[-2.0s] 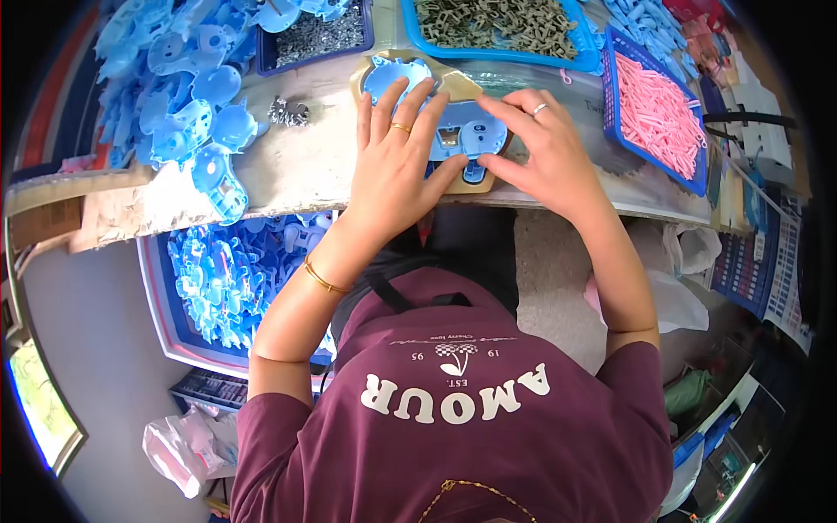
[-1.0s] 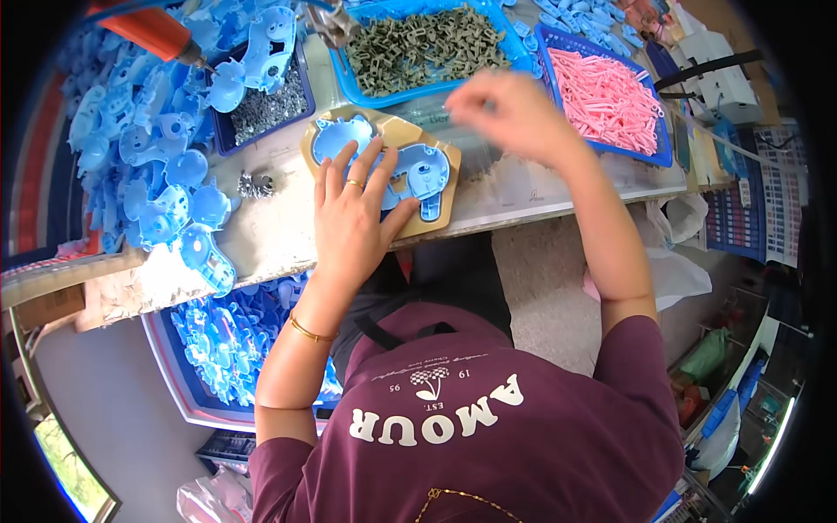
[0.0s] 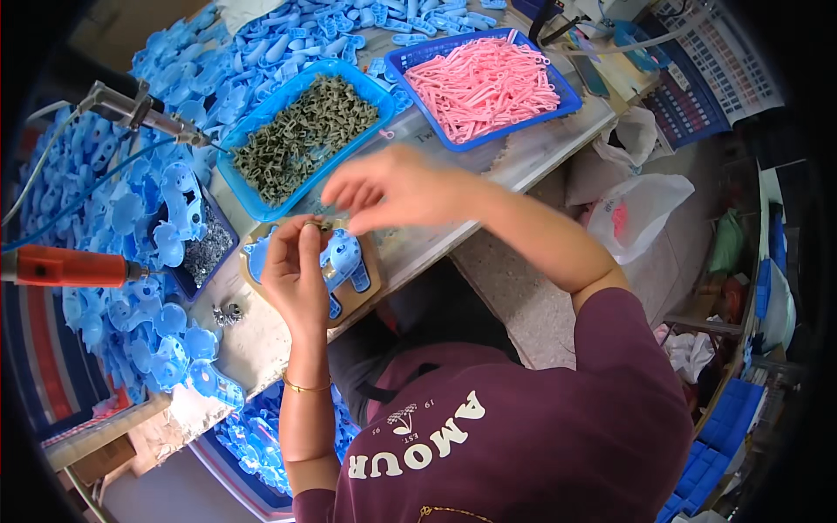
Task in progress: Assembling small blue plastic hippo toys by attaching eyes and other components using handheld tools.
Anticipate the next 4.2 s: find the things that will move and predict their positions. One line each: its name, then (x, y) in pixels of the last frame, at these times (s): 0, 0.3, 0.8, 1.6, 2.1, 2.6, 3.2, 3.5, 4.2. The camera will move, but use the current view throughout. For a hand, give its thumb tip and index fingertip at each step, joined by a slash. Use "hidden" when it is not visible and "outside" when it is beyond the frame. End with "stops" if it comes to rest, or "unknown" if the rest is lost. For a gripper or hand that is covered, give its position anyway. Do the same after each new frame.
orange electric screwdriver: (72, 267) (72, 267) (72, 267) (72, 267) hidden hidden hidden hidden (150, 247)
small olive plastic piece: (318, 225) (309, 239) (329, 247) (329, 263) (311, 275) (313, 279) hidden hidden (311, 281)
pink plastic lever: hidden hidden hidden (346, 246) (323, 262) (323, 270) (327, 257) (320, 267) (334, 254)
left hand: (307, 227)/(312, 220) (289, 240)/(295, 232) (314, 241)/(321, 236) (315, 245)/(324, 246) (248, 264)/(246, 250) (307, 292)/(297, 281) (334, 296)/(321, 281) (333, 298)/(320, 280) (232, 225)/(221, 229)
right hand: (351, 216)/(339, 199) (535, 66)/(522, 58) (510, 50)/(503, 43) (356, 247)/(340, 230) (330, 264)/(324, 254) (330, 264)/(322, 259) (350, 239)/(350, 234) (328, 255)/(314, 246) (105, 263)/(100, 228)

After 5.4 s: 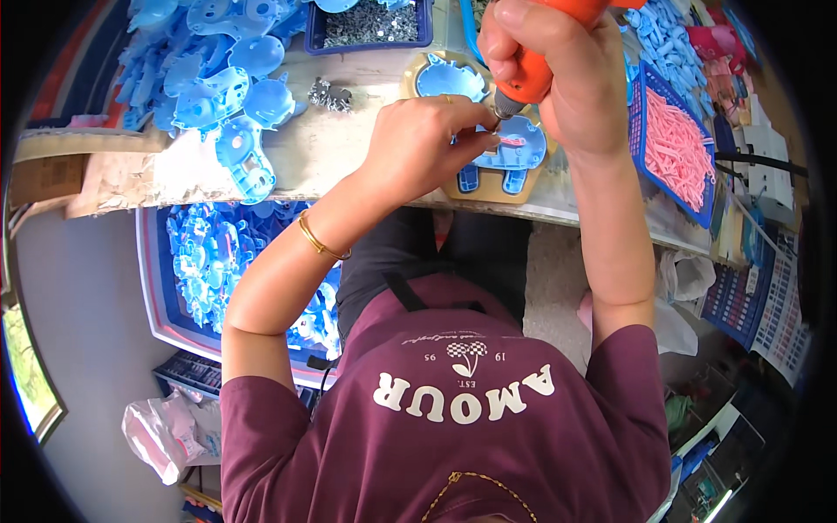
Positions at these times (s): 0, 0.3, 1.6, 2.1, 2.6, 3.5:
blue hippo body shell: (513, 137) (513, 137) (513, 137) (513, 137) (513, 137) (485, 149)
orange electric screwdriver: (547, 46) (563, 57) (552, 43) outside stops
silver pneumatic tool with blue hose: hidden hidden hidden hidden (563, 18) (603, 8)
pink plastic lever: (510, 141) (510, 141) (510, 141) (510, 141) (510, 141) (492, 164)
left hand: (490, 141)/(481, 129) (505, 158)/(510, 141) (493, 168)/(495, 145) (457, 178)/(473, 150) (464, 174)/(476, 148) (423, 193)/(429, 181)
right hand: outside (523, 17)/outside (533, 30)/outside unknown

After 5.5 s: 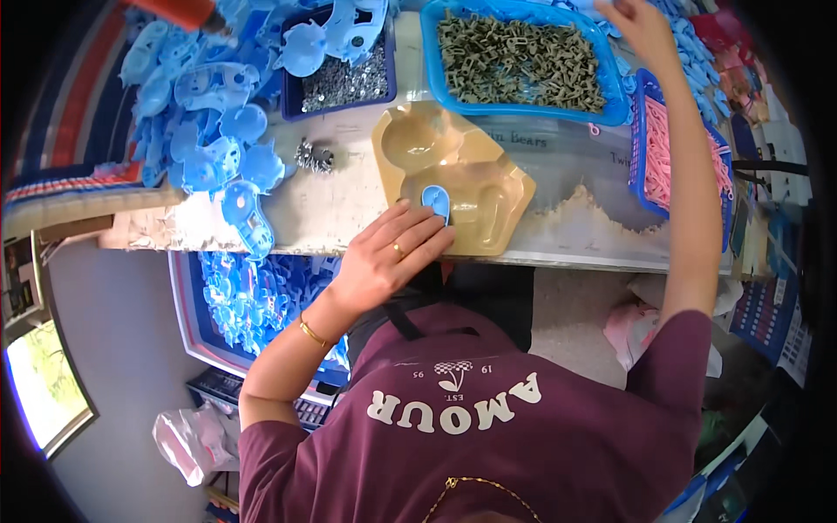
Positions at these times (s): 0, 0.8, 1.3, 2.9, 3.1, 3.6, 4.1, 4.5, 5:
blue hippo body shell: (243, 203) (242, 208) (341, 243) (451, 189) (454, 189) (459, 183) (459, 186) (407, 200) (407, 200)
small olive plastic piece: hidden hidden hidden hidden hidden hidden (537, 45) (472, 170) (447, 176)
small blue hippo leg: (435, 203) (433, 234) stops
small blue hippo leg: (603, 5) (478, 214) (480, 234) stops
left hand: (428, 243)/(445, 226) (285, 247)/(265, 235) (428, 292)/(421, 282) (463, 213)/(441, 150) (466, 212)/(446, 150) (463, 214)/(442, 155) (470, 213)/(446, 147) (469, 183)/(470, 152) (443, 180)/(445, 172)
right hand: (602, 8)/(610, 14) (490, 228)/(489, 215) (405, 259)/(405, 228) (501, 207)/(482, 151) (502, 210)/(488, 160) (546, 65)/(544, 57) (535, 47)/(537, 50) (526, 134)/(519, 136) (644, 110)/(649, 109)

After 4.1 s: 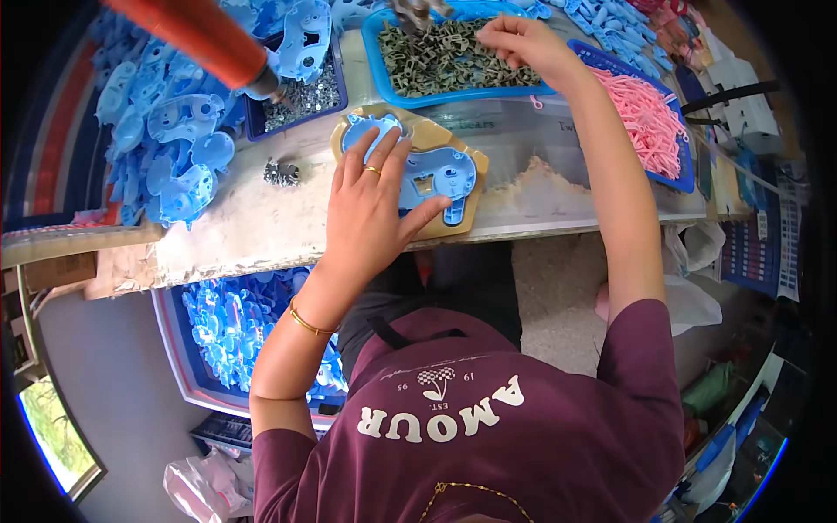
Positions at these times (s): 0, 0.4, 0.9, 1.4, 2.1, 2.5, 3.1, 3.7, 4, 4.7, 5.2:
blue hippo body shell: (421, 167) (374, 179) stops
orange electric screwdriver: (196, 35) (196, 35) (196, 35) (196, 35) (196, 35) hidden hidden hidden hidden hidden (179, 83)
small olive plastic piece: (481, 38) (431, 156) (409, 165) (423, 176) (421, 187) (418, 179) (401, 183) (399, 183) (399, 184) stops
pink plastic lever: hidden hidden hidden (442, 182) (428, 188) (426, 180) (404, 188) (403, 186) (406, 183) (416, 173) (421, 179)
left hand: (438, 199)/(406, 140) (432, 167)/(429, 140) (407, 168)/(408, 162) (410, 156)/(420, 169) (402, 166)/(417, 173) (372, 154)/(378, 146) (359, 176)/(360, 167) (372, 186)/(373, 176) (405, 211)/(399, 190) (408, 210)/(401, 187) (358, 189)/(349, 182)
right hand: (479, 40)/(482, 43) (478, 114)/(473, 118) (595, 83)/(599, 82) (465, 191)/(466, 180) (437, 196)/(434, 178) (429, 185)/(427, 172) (410, 189)/(417, 180) (411, 182)/(414, 174) (419, 182)/(417, 173) (442, 171)/(452, 167) (128, 99)/(119, 19)

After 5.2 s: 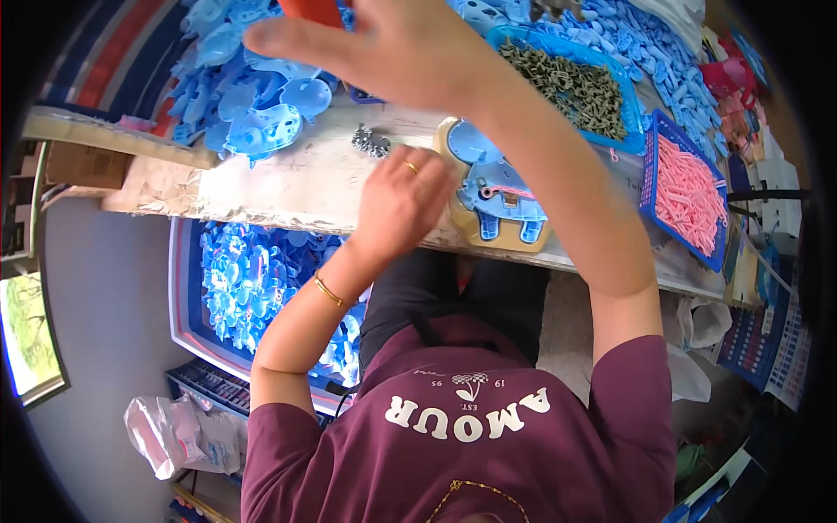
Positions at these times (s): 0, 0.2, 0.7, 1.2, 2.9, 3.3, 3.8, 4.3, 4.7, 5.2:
blue hippo body shell: (490, 180) (490, 180) (490, 180) (490, 180) (490, 180) (490, 180) (490, 180) (490, 180) (490, 180) (511, 194)
orange electric screwdriver: (311, 10) (352, 18) (471, 20) (508, 49) (599, 115) (533, 80) hidden hidden hidden outside
silver pneumatic tool with blue hose: hidden (571, 2) hidden hidden hidden hidden hidden (557, 94) (521, 121) (486, 35)
small blue hippo leg: (489, 226) (489, 226) (489, 226) (489, 226) (489, 226) (489, 226) (489, 226) (480, 235) (471, 242) (461, 251)
small blue hippo leg: (531, 231) (531, 231) (531, 231) (531, 231) (531, 231) (531, 231) (531, 231) (531, 231) (531, 231) (522, 253)
left hand: (449, 181)/(444, 172) (399, 121)/(388, 122) (433, 91)/(419, 78) (455, 116)/(447, 110) (517, 215)/(516, 194) (509, 218)/(515, 199) (482, 223)/(499, 203) (491, 220)/(507, 195) (488, 220)/(502, 198) (455, 234)/(465, 223)
right hand: outside outside (433, 12)/outside (481, 45)/outside (551, 126)/(561, 101) (607, 67)/outside unknown

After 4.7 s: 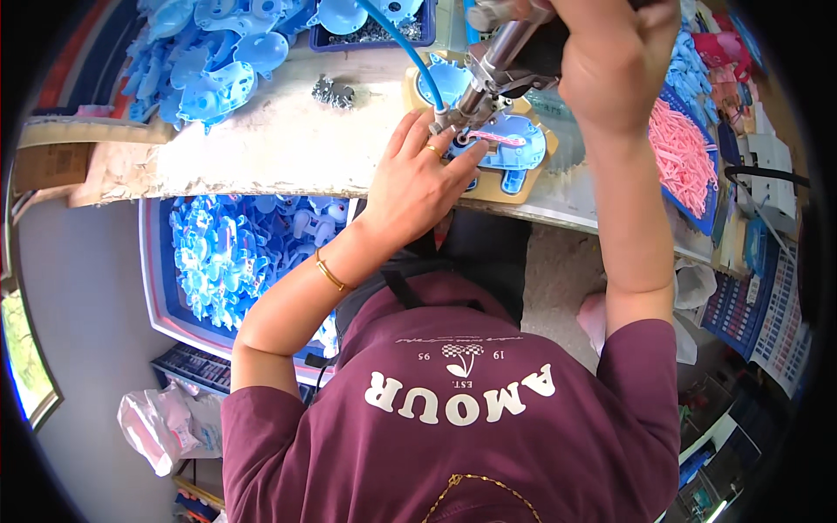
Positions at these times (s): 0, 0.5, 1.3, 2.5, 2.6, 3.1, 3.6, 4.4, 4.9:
blue hippo body shell: (217, 93) (217, 93) (217, 93) (217, 93) (217, 93) (217, 93) (216, 91) (476, 117) (501, 130)
silver pneumatic tool with blue hose: (504, 59) outside outside outside outside outside outside hidden hidden
pink plastic lever: (497, 137) (486, 153) hidden hidden hidden hidden hidden hidden hidden
small blue hippo leg: (450, 195) (437, 206) hidden hidden hidden hidden hidden hidden hidden
small blue hippo leg: (513, 180) (506, 207) hidden hidden hidden hidden hidden hidden hidden
small blue hippo leg: hidden hidden hidden (466, 143) (466, 142) (458, 148) (469, 160) hidden hidden
small blue hippo leg: hidden hidden hidden hidden hidden (516, 156) (515, 163) (511, 184) (511, 184)
left hand: (465, 172)/(481, 148) (429, 187)/(440, 174) (355, 209)/(367, 169) (453, 192)/(470, 161) (454, 191)/(469, 161) (464, 199)/(471, 164) (245, 111)/(232, 87) (473, 184)/(506, 156) (479, 174)/(491, 118)

